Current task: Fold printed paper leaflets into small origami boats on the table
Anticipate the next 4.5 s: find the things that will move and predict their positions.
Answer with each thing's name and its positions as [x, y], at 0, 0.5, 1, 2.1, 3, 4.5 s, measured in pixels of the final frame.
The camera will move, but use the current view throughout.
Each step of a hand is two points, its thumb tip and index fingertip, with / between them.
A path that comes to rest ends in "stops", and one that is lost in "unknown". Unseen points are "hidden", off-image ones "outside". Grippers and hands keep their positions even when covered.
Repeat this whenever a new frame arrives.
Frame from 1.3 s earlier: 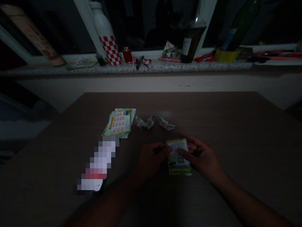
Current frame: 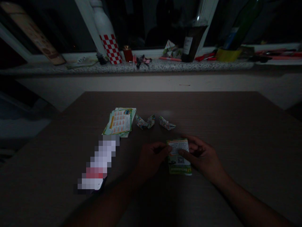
printed paper leaflet: [179, 156] [179, 157] [179, 157] [179, 157] [179, 157] [170, 157]
left hand: [172, 147]/[171, 153] [172, 147]/[172, 151] [171, 148]/[172, 153] [171, 148]/[172, 152] [171, 147]/[172, 152] [163, 147]/[160, 148]
right hand: [180, 151]/[180, 137] [180, 151]/[180, 137] [180, 151]/[180, 137] [180, 151]/[180, 137] [179, 151]/[180, 137] [178, 155]/[173, 143]

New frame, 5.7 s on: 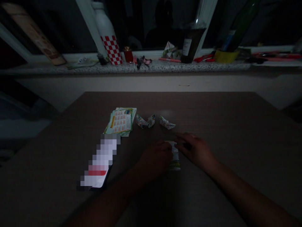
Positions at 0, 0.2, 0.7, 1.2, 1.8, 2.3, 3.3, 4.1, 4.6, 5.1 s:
printed paper leaflet: [173, 156] [172, 156] [172, 155] [171, 160] [173, 151] [172, 151] [178, 147] [174, 148] [174, 149] [182, 150]
left hand: [172, 159]/[171, 161] [172, 158]/[171, 161] [172, 158]/[172, 160] [166, 153]/[170, 141] [172, 151]/[170, 148] [164, 143]/[162, 148] [169, 154]/[167, 159] [171, 148]/[171, 144] [156, 137]/[154, 141] [175, 155]/[176, 156]
right hand: [178, 146]/[174, 135] [180, 155]/[176, 136] [181, 169]/[176, 138] [179, 162]/[175, 135] [180, 155]/[175, 152] [182, 157]/[176, 155] [195, 141]/[192, 137] [181, 155]/[174, 149] [185, 152]/[180, 148] [184, 149]/[183, 150]

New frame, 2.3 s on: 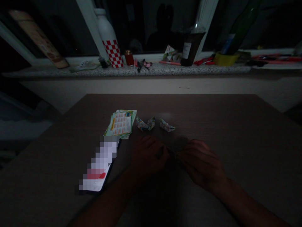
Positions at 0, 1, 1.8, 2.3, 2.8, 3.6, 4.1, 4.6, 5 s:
printed paper leaflet: [172, 154] [178, 150] [174, 151] [174, 153] [182, 154] [180, 144] [181, 159] [180, 166] [183, 167]
left hand: [164, 147]/[162, 151] [168, 158]/[166, 163] [171, 152]/[171, 148] [156, 140]/[154, 144] [175, 159]/[176, 160] [168, 157]/[168, 157] [169, 148]/[167, 152] [173, 155]/[172, 158] [180, 163]/[177, 161]
right hand: [182, 161]/[176, 159] [195, 144]/[192, 141] [180, 158]/[173, 153] [185, 156]/[180, 151] [184, 153]/[183, 153] [197, 141]/[193, 143] [193, 156]/[176, 148] [186, 174]/[173, 152] [176, 169]/[182, 162]

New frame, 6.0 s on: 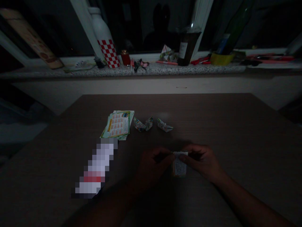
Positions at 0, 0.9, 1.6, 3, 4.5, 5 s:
printed paper leaflet: [180, 164] [179, 165] [177, 163] [173, 160] [172, 158] [172, 158]
left hand: [173, 156]/[173, 157] [173, 156]/[173, 160] [170, 153]/[171, 157] [167, 150]/[167, 152] [164, 149]/[165, 151] [164, 148]/[164, 151]

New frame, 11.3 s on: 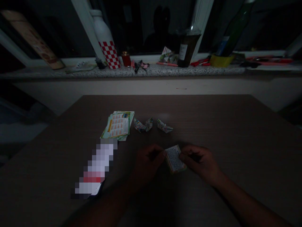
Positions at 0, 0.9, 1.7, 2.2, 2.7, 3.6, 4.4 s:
printed paper leaflet: [175, 159] [179, 170] [178, 173] [178, 173] stops
left hand: [166, 152]/[165, 156] [173, 162]/[172, 164] [172, 164]/[172, 165] [173, 163]/[172, 165] stops
right hand: [178, 155]/[180, 159] [176, 158]/[175, 162] [175, 162]/[174, 166] [175, 161]/[176, 167] [175, 161]/[175, 166] [179, 160]/[179, 165] [178, 159]/[178, 164]

